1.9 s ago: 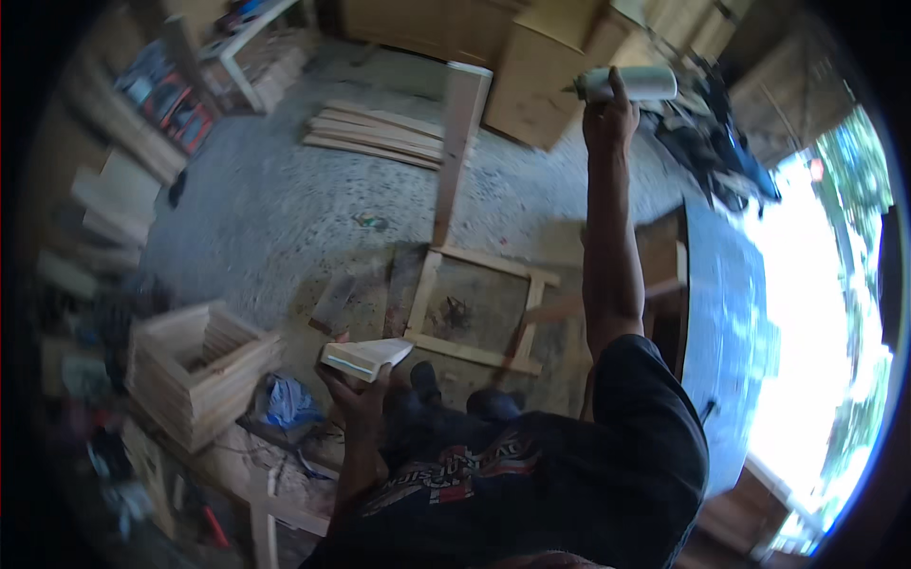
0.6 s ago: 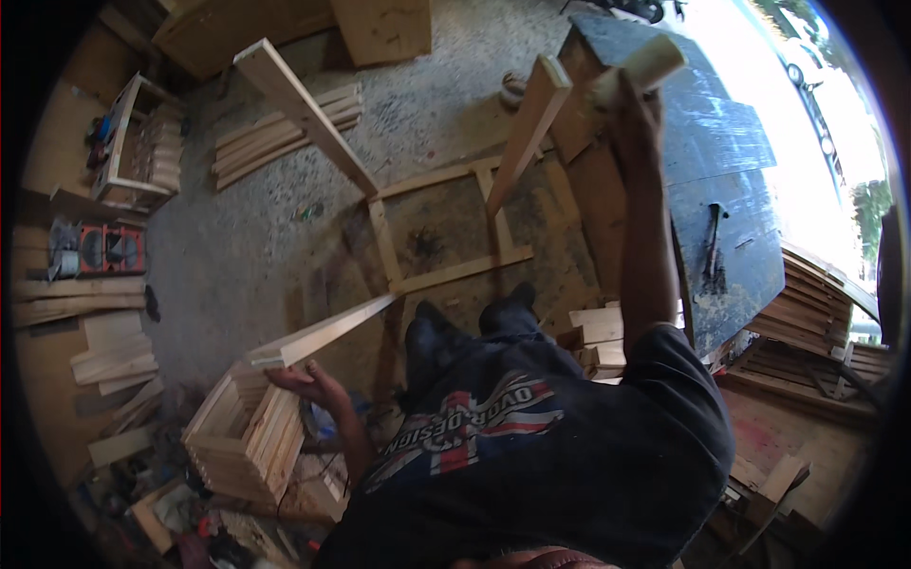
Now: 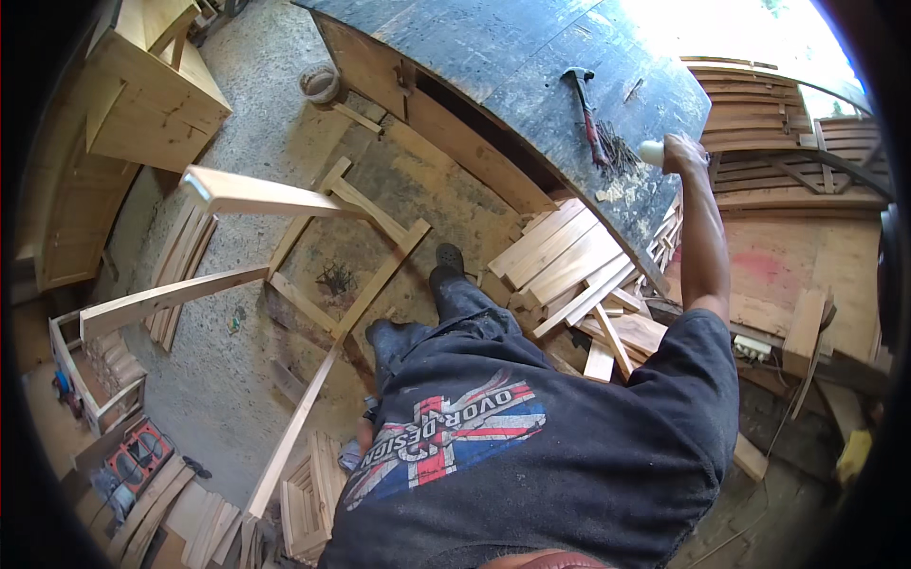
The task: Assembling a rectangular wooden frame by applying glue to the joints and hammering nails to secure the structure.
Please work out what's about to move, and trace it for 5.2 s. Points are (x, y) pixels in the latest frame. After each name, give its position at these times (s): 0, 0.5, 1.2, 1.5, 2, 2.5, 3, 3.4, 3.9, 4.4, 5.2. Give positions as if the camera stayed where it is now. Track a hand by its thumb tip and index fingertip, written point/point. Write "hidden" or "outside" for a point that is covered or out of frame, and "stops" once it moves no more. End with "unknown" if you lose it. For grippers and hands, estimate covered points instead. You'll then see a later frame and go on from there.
rectangular wooden frame: hidden hidden (490, 523) (490, 523) (490, 523) (497, 545) outside hidden hidden outside (466, 12)
left hand: (357, 387)/(359, 392) (389, 353)/(383, 355) (398, 424)/(401, 418) (334, 530)/(334, 524) (449, 535)/(460, 531) outside outside outside unknown
right hand: (670, 175)/(670, 154) (678, 165)/(669, 143) (408, 178)/(392, 169) (377, 321)/(368, 314) (308, 326)/(304, 321) (354, 283)/(339, 282) (358, 409)/(352, 408) unknown

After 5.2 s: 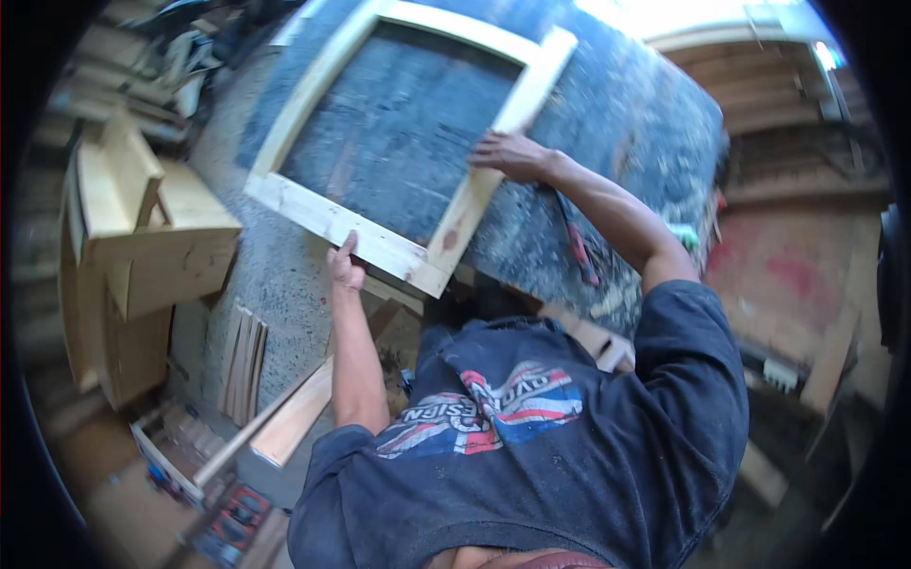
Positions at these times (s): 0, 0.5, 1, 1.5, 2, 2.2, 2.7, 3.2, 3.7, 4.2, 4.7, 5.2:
rectangular wooden frame: (406, 139) (404, 141) (394, 159) (416, 187) (407, 179) (401, 172) (399, 165) (401, 165) (407, 171) (424, 151) (415, 133) (412, 122)
steel nail: hidden hidden (606, 240) (464, 268) (445, 274) (447, 271) (455, 278) (455, 278) hidden hidden hidden hidden
steel nail: hidden hidden hidden hidden hidden hidden hidden (604, 226) (590, 215) (617, 238) (552, 128) (447, 22)
left hand: (351, 233)/(348, 222) (357, 230)/(360, 242) (421, 262)/(418, 264) (440, 263)/(444, 260) (439, 263)/(445, 260) (437, 264)/(447, 266) (436, 264)/(443, 266) (438, 264)/(440, 264) (444, 266)/(440, 261) (442, 267)/(446, 266) (448, 273)/(450, 272) (458, 288)/(464, 284)
right hand: (498, 174)/(467, 161) (614, 250)/(618, 250) (606, 242)/(611, 243) (478, 279)/(483, 276) (460, 288)/(464, 285) (463, 288)/(467, 276) (604, 242)/(607, 235) (603, 228)/(605, 225) (588, 221)/(591, 205) (617, 236)/(624, 234) (555, 127)/(557, 124) (456, 20)/(460, 19)

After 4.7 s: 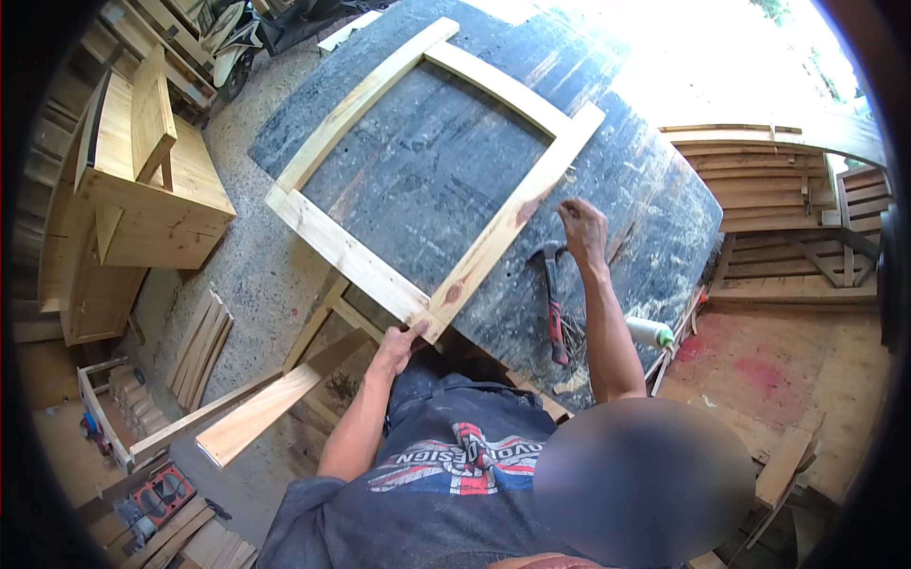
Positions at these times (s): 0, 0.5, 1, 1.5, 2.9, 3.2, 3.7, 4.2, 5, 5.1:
rectangular wooden frame: (427, 178) (423, 156) (422, 160) (430, 174) (424, 164) (424, 163) (428, 164) (424, 180) (407, 229) (407, 230)
steel nail: (559, 208) (495, 85) (491, 88) hidden (489, 91) stops
steel nail: hidden hidden hidden hidden (527, 110) (495, 83) (495, 87) hidden hidden hidden
left hand: (425, 322)/(426, 321) (431, 339)/(438, 336) (431, 343)/(436, 340) (424, 328)/(428, 324) (402, 317)/(405, 314) (409, 321)/(415, 327) (409, 318)/(419, 324) (401, 310)/(411, 317) (413, 310)/(417, 312) (413, 310)/(417, 313)
right hand: (562, 206)/(565, 203) (496, 76)/(500, 76) (487, 78)/(492, 76) (558, 169)/(563, 158) (544, 114)/(546, 115) (508, 86)/(511, 84) (502, 92)/(502, 88) (587, 270)/(591, 270) (448, 323)/(453, 320) (448, 318)/(451, 314)

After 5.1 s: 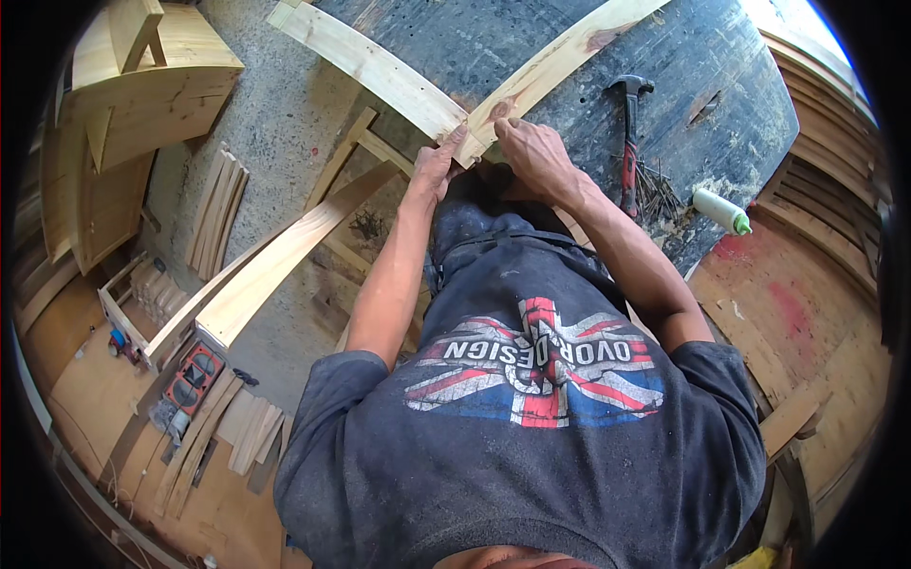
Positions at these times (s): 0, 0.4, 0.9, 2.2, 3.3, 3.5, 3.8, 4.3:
rectangular wooden frame: (458, 36) (453, 35) (449, 33) (460, 0) (402, 14) (388, 7) (378, 1) outside
steel nail: hidden hidden hidden (645, 169) (474, 7) outside (307, 2) (288, 34)
left hand: (461, 129)/(463, 135) (460, 130)/(462, 134) (459, 128)/(460, 131) (440, 122)/(450, 132) (289, 63)/(290, 66) (272, 41)/(264, 40) (270, 31)/(267, 26) (275, 45)/(287, 41)
right hand: (508, 139)/(512, 135) (502, 142)/(505, 140) (502, 138)/(505, 131) (656, 177)/(655, 174) (458, 11)/(464, 10) (344, 2)/outside (284, 10)/(292, 6) (266, 32)/(270, 27)

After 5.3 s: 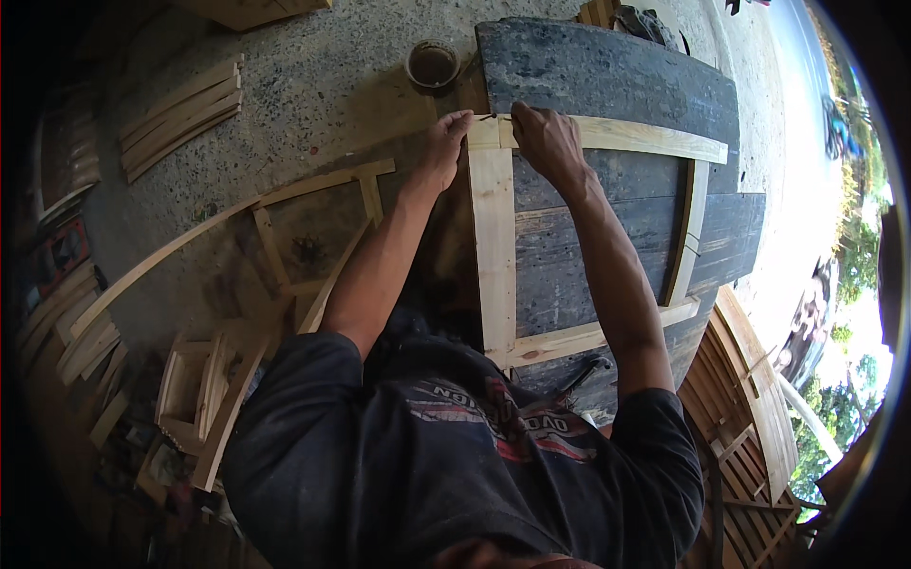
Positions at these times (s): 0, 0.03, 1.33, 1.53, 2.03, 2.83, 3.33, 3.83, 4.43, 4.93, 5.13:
rectangular wooden frame: (595, 235) (595, 233) (595, 248) (588, 253) (577, 238) (570, 250) (567, 245) (568, 262) (511, 295) (421, 411) (362, 497)
claw hammer with red and black handle: (584, 377) (584, 377) hidden hidden hidden (596, 366) (510, 126) (600, 281) (606, 343) (598, 365) (571, 422)
left hand: (469, 114)/(472, 113) (469, 114)/(472, 112) (460, 98)/(468, 101) (450, 97)/(460, 102) (480, 260)/(470, 256) (466, 246)/(441, 245) (469, 263)/(449, 250) (471, 255)/(457, 253) (415, 380)/(342, 351) (307, 505)/(269, 459) (224, 536)/(193, 488)
right hand: (519, 119)/(524, 118) (519, 118)/(524, 118) (497, 94)/(495, 93) (502, 102)/(497, 99) (615, 252)/(628, 239) (578, 385)/(602, 376) (515, 181)/(530, 140) (584, 306)/(585, 295) (620, 359)/(605, 339) (594, 404)/(591, 370) (561, 472)/(556, 434)

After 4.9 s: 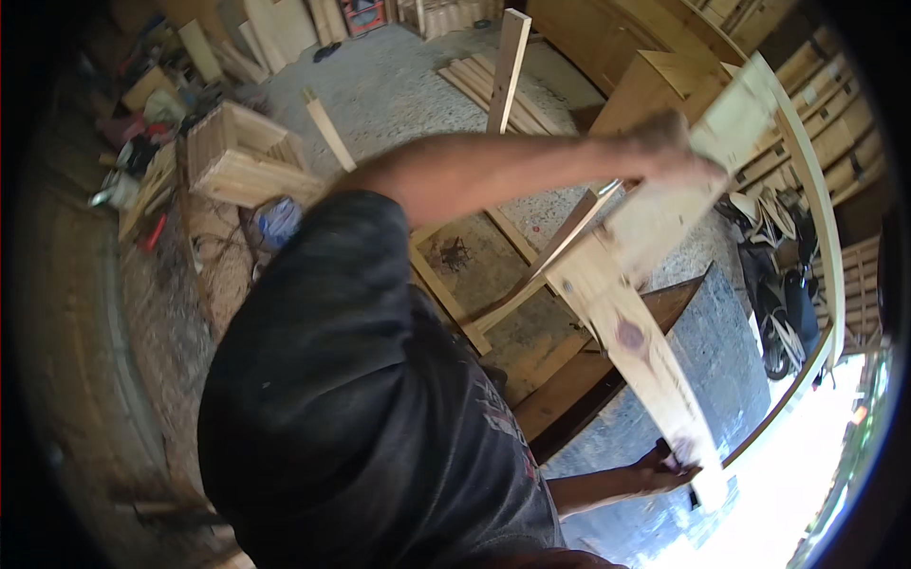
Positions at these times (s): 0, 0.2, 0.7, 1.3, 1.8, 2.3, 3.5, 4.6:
rectangular wooden frame: (705, 292) (705, 241) (655, 108) (559, 102) (543, 114) (560, 109) (551, 124) (564, 115)
claw hammer with red and black handle: (679, 472) (686, 471) (665, 430) (612, 399) (573, 385) (531, 378) (554, 354) (630, 256)
left hand: (717, 179)/(691, 161) (688, 74)/(666, 76) outside outside (516, 10)/(520, 23) (493, 9)/(501, 25) (297, 4)/(390, 1) outside
right hand: (699, 470)/(698, 448) (714, 469)/(708, 439) (720, 424)/(712, 401) (660, 362)/(659, 347) (621, 357)/(627, 350) (574, 361)/(587, 366) (597, 332)/(598, 315) (626, 284)/(646, 271)

